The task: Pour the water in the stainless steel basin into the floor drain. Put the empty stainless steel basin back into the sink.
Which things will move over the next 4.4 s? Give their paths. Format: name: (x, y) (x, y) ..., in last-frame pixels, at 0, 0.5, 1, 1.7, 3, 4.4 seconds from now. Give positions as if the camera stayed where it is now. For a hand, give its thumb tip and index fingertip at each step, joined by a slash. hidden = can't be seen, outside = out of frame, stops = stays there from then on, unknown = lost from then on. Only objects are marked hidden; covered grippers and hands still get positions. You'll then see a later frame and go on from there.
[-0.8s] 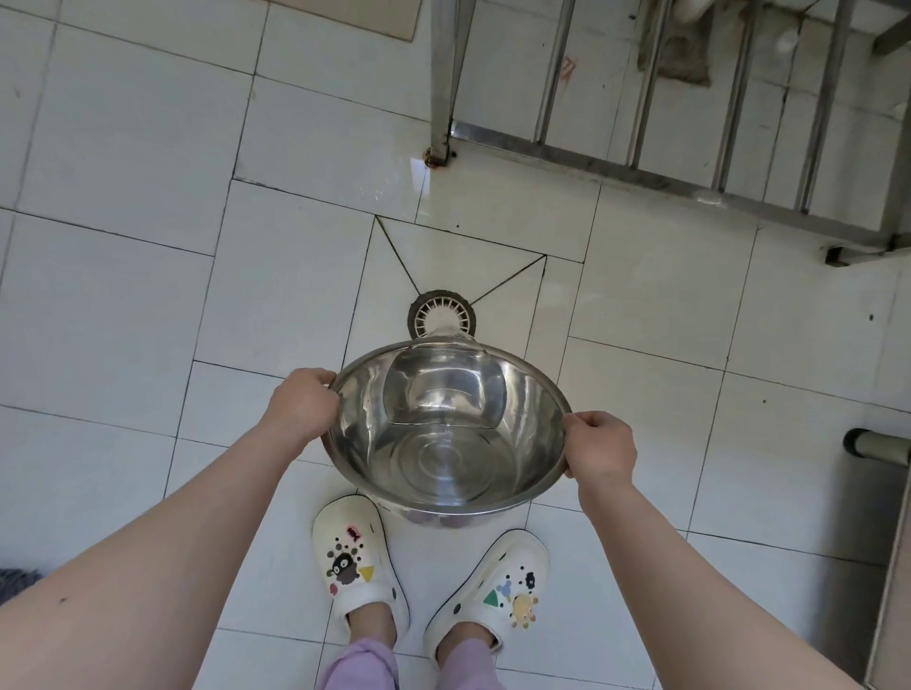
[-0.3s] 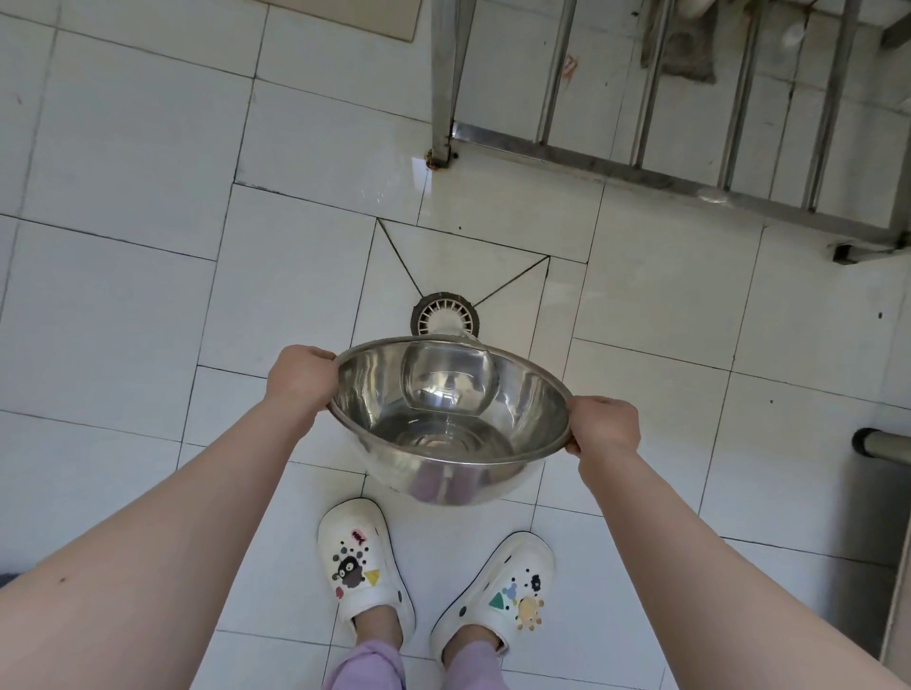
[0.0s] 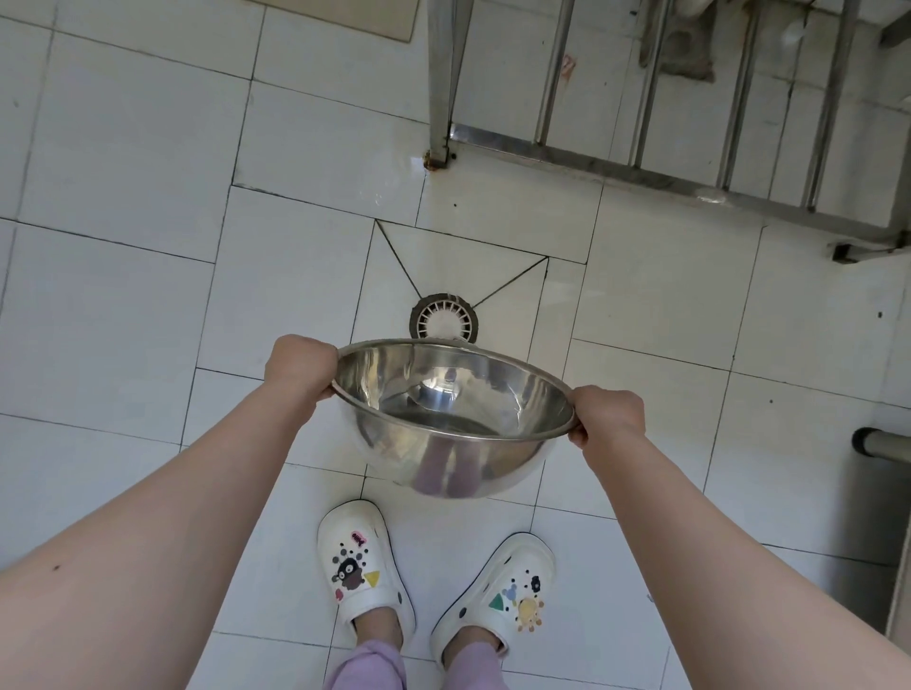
stainless steel basin: (453, 415) (454, 404) (449, 410) (470, 403) hidden hidden
left hand: (324, 367)/(328, 365) (341, 309)/(332, 322) (343, 301)/(330, 310) (333, 356)/(345, 355) unknown
right hand: (582, 414)/(585, 411) (576, 430)/(578, 413) (571, 444)/(570, 429) (614, 408)/(597, 394) unknown

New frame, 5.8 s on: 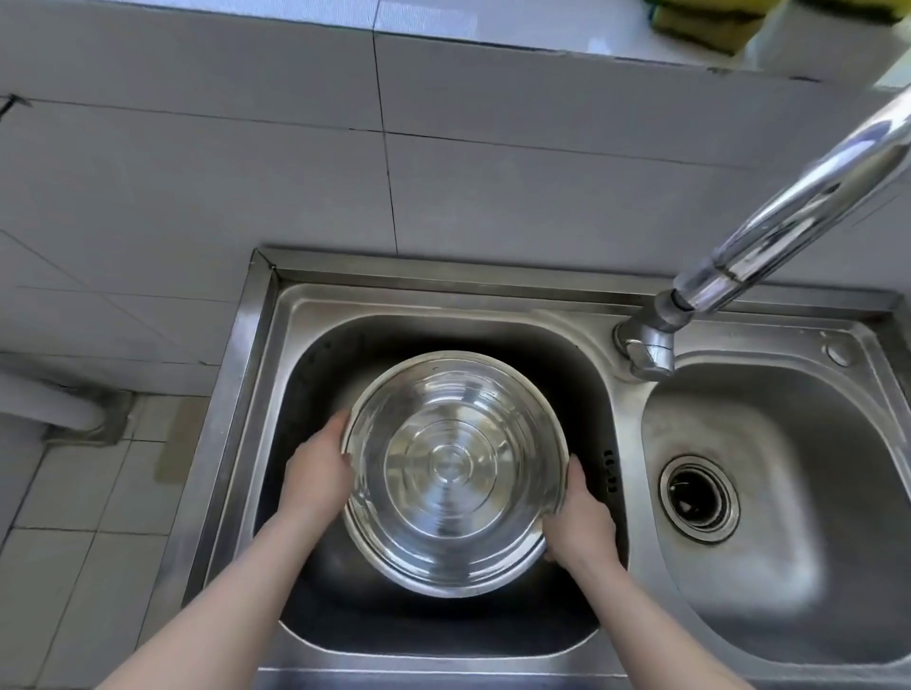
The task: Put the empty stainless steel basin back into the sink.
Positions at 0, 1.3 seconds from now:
left hand: (349, 451)/(349, 405) (344, 464)/(326, 413)
right hand: (541, 504)/(572, 448) (560, 488)/(579, 429)

